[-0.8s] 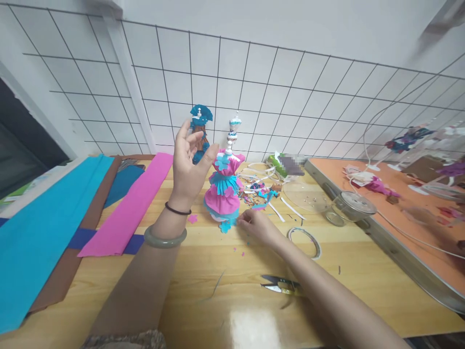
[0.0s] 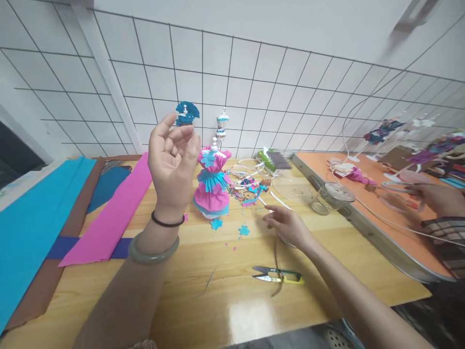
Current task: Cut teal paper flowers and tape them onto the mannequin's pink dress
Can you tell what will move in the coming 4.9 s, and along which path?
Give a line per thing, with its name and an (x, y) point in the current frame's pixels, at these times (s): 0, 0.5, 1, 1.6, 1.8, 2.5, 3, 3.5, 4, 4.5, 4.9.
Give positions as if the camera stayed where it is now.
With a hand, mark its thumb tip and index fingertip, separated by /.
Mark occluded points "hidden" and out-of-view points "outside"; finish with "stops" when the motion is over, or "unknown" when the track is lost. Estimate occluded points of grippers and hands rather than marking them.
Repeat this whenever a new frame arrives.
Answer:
roll of white tape: (289, 234) (297, 232) (317, 228) (328, 230) (322, 231) (302, 237) stops
short strip of white tape: hidden hidden hidden (287, 229) (285, 228) (281, 240) (282, 242) (274, 241) (271, 246) (275, 245) (275, 242)
left hand: (201, 141)/(181, 118) (277, 209)/(286, 200) (297, 246)/(282, 229) (285, 242)/(276, 245) (282, 236)/(275, 243) (291, 244)/(283, 248) (286, 246)/(284, 247) (270, 239)/(268, 241) (276, 249)/(276, 233) (277, 253)/(278, 250) (275, 249)/(276, 248)
right hand: (267, 220)/(263, 211) (292, 244)/(289, 247) (298, 237)/(299, 239) (315, 235)/(317, 240) (313, 236)/(314, 239) (287, 242)/(287, 247) (289, 240)/(286, 247) (287, 240)/(284, 246) (278, 244)/(278, 249) (279, 242)/(280, 248) (282, 243)/(282, 245)

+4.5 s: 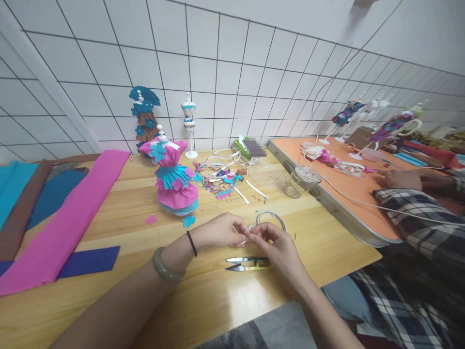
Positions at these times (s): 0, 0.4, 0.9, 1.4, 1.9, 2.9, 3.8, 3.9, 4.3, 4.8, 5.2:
yellow-handled thread snips: (249, 263) (249, 263) (250, 259) (265, 237) (259, 232) (259, 232) (254, 265) stops
short strip of white tape: (246, 236) (246, 233) (245, 226) (245, 225) (241, 229) (239, 230) (256, 224) (255, 222) (247, 219) stops
left hand: (248, 244)/(250, 240) (246, 240)/(247, 238) (244, 224)/(244, 220) (249, 229)/(244, 218) (249, 234)/(246, 222) (244, 231)/(245, 216) (239, 224)/(243, 214) (239, 228)/(245, 218) (240, 229)/(247, 222) (249, 221)/(252, 214) (250, 218)/(250, 231)
right hand: (249, 233)/(252, 238) (251, 234)/(253, 234) (259, 268)/(248, 261) (265, 242)/(262, 240) (260, 235)/(256, 239) (260, 235)/(257, 237) (258, 230)/(255, 226) (255, 226)/(254, 218) (252, 223)/(246, 219) (255, 223)/(252, 223) (251, 224)/(252, 223)

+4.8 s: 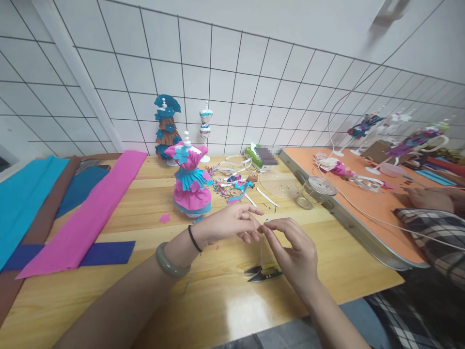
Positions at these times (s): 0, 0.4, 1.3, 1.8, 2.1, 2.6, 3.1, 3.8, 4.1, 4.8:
short strip of white tape: (261, 227) (261, 227) (264, 235) (268, 225) (266, 224) (263, 221) (262, 219) (263, 218) (263, 218) (265, 214)
left hand: (263, 228)/(265, 221) (263, 225)/(262, 238) (271, 235)/(266, 239) (268, 220)/(271, 233) (269, 218)/(271, 236) (266, 210)/(269, 233) (264, 204)/(270, 230) (257, 197)/(266, 222) (257, 196)/(266, 223) (253, 190)/(263, 211)
right hand: (269, 230)/(265, 230) (263, 231)/(265, 230) (266, 239)/(268, 237) (272, 233)/(268, 230) (269, 229)/(266, 229) (265, 226)/(264, 227) (266, 226)/(263, 223) (267, 221)/(267, 222) (266, 221)/(268, 223) (272, 212)/(270, 216)

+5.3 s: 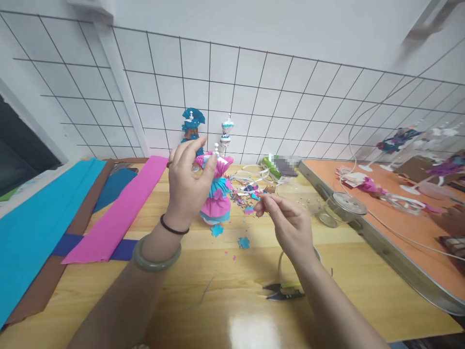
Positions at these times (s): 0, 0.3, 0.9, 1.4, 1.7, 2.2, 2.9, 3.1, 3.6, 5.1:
short strip of white tape: (259, 198) (241, 186) (231, 170) (230, 170) (229, 168) (223, 164) stops
left hand: (217, 159)/(212, 140) (222, 166)/(227, 146) (226, 171)/(230, 151) (226, 174)/(232, 154) (226, 174)/(231, 156) (224, 172)/(226, 159) (224, 171)/(225, 159) stops
right hand: (267, 200)/(258, 201) (247, 195)/(242, 180) (237, 182)/(243, 162) (236, 172)/(245, 152) (234, 170)/(245, 149) (233, 170)/(245, 149) (236, 171)/(247, 151) (236, 180)/(236, 169) (235, 183)/(228, 170) (229, 189)/(222, 165)

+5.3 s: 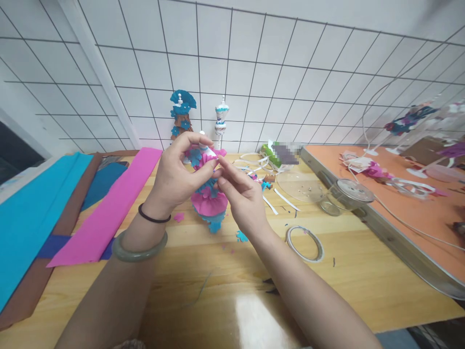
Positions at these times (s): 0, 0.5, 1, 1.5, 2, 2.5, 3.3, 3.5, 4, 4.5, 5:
teal paper flower: (241, 236) (241, 236) (241, 236) (241, 236) (241, 236) (241, 236) (241, 236) (241, 236) (243, 215) (216, 169) (217, 165)
right hand: (221, 180)/(215, 155) (222, 184)/(212, 154) (224, 179)/(217, 155) (219, 161)/(227, 140) (220, 160)/(224, 148) (216, 160)/(220, 148) (234, 199)/(235, 197) (245, 225)/(246, 224) (247, 218)/(244, 205) (220, 171)/(223, 168) (221, 165)/(224, 164)

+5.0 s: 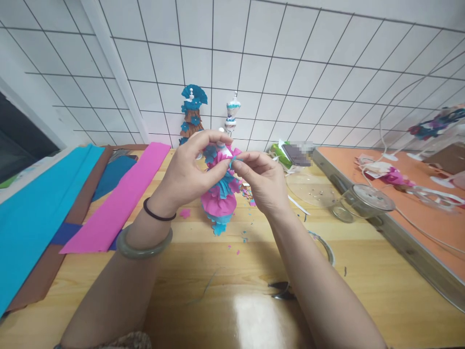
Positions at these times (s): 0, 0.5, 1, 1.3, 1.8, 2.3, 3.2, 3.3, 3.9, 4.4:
mannequin in pink and teal paper dress: (220, 184) (220, 184) (220, 185) (220, 184) (221, 185) (219, 187) (214, 189) (214, 189) (209, 196) (213, 196)
teal paper flower: (232, 163) (233, 162) (229, 162) (231, 160) (234, 160) (224, 164) (213, 171) (212, 171) hidden hidden
left hand: (229, 163)/(233, 145) (232, 165)/(236, 144) (227, 158)/(235, 142) (224, 152)/(232, 142) (230, 160)/(233, 141) (217, 140)/(226, 146) (226, 143)/(215, 129) (224, 142)/(217, 132) (225, 137)/(220, 136) (234, 148)/(231, 140)
right hand: (234, 162)/(237, 162) (235, 160)/(237, 162) (231, 159)/(236, 161) (238, 157)/(238, 161) (237, 160)/(242, 157) (244, 157)/(244, 154) (228, 169)/(233, 168) (227, 169)/(232, 170) (221, 177)/(225, 178) (227, 173)/(227, 178)

